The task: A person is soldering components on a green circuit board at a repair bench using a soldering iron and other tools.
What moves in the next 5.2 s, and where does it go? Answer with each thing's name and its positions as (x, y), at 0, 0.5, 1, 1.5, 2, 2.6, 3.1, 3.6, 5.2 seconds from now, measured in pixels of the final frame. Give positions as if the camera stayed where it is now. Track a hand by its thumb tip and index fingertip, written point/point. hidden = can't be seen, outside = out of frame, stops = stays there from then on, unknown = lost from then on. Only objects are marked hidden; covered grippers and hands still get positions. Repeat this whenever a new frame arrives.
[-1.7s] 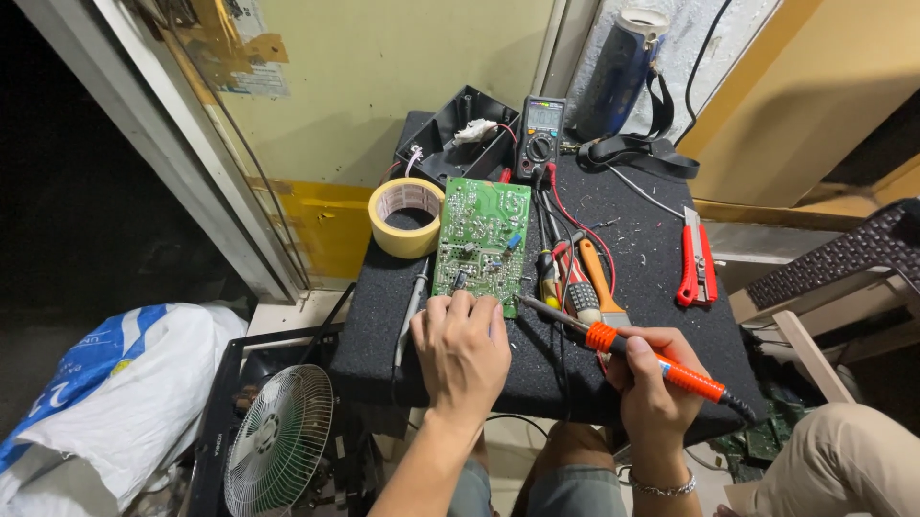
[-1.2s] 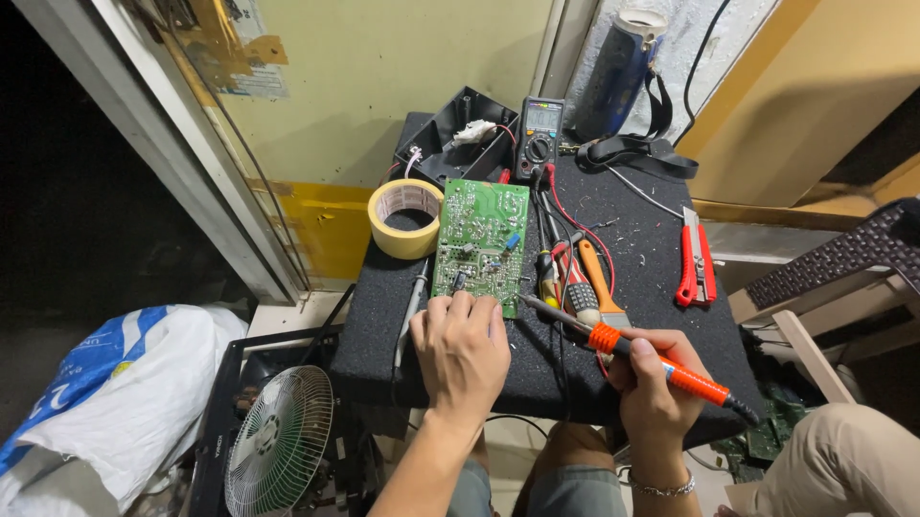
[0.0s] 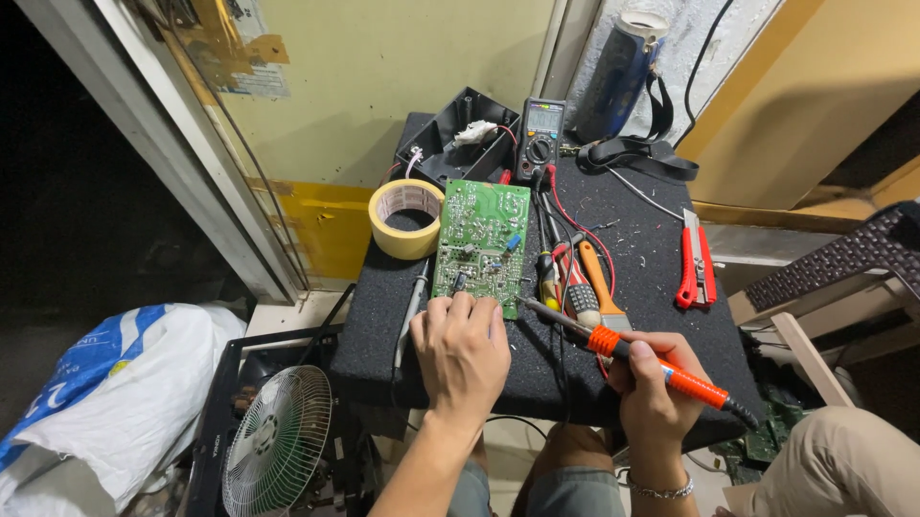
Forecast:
orange soldering iron: (624, 350) (623, 349) (622, 349) (625, 349) (624, 351) (624, 350) (627, 351) (627, 348) (768, 334)
right hand: (641, 343)/(626, 343) (642, 342)/(625, 341) (638, 342)/(622, 340) (641, 342)/(626, 342) (642, 344)/(625, 343) (642, 343)/(625, 343) (645, 344)/(629, 342) (645, 343)/(628, 340) (775, 330)/(770, 322)

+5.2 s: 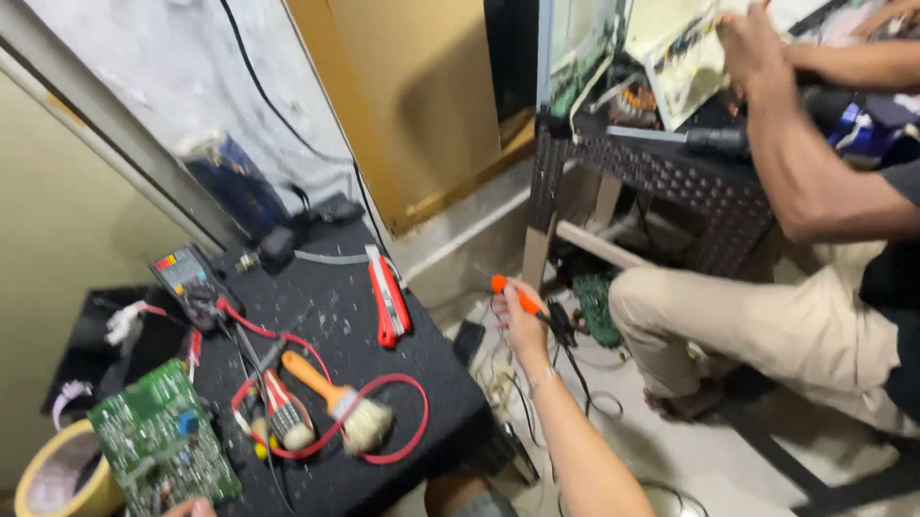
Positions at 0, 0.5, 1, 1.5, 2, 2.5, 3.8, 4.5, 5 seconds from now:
orange soldering iron: (509, 292) (469, 298) (298, 420) (311, 429) (310, 434) (311, 436) (301, 453) stops
right hand: (508, 287)/(506, 281) (483, 297)/(478, 285) (294, 407)/(294, 410) (305, 414)/(311, 414) (302, 418)/(312, 418) (303, 421)/(312, 419) (301, 434)/(302, 445) stops

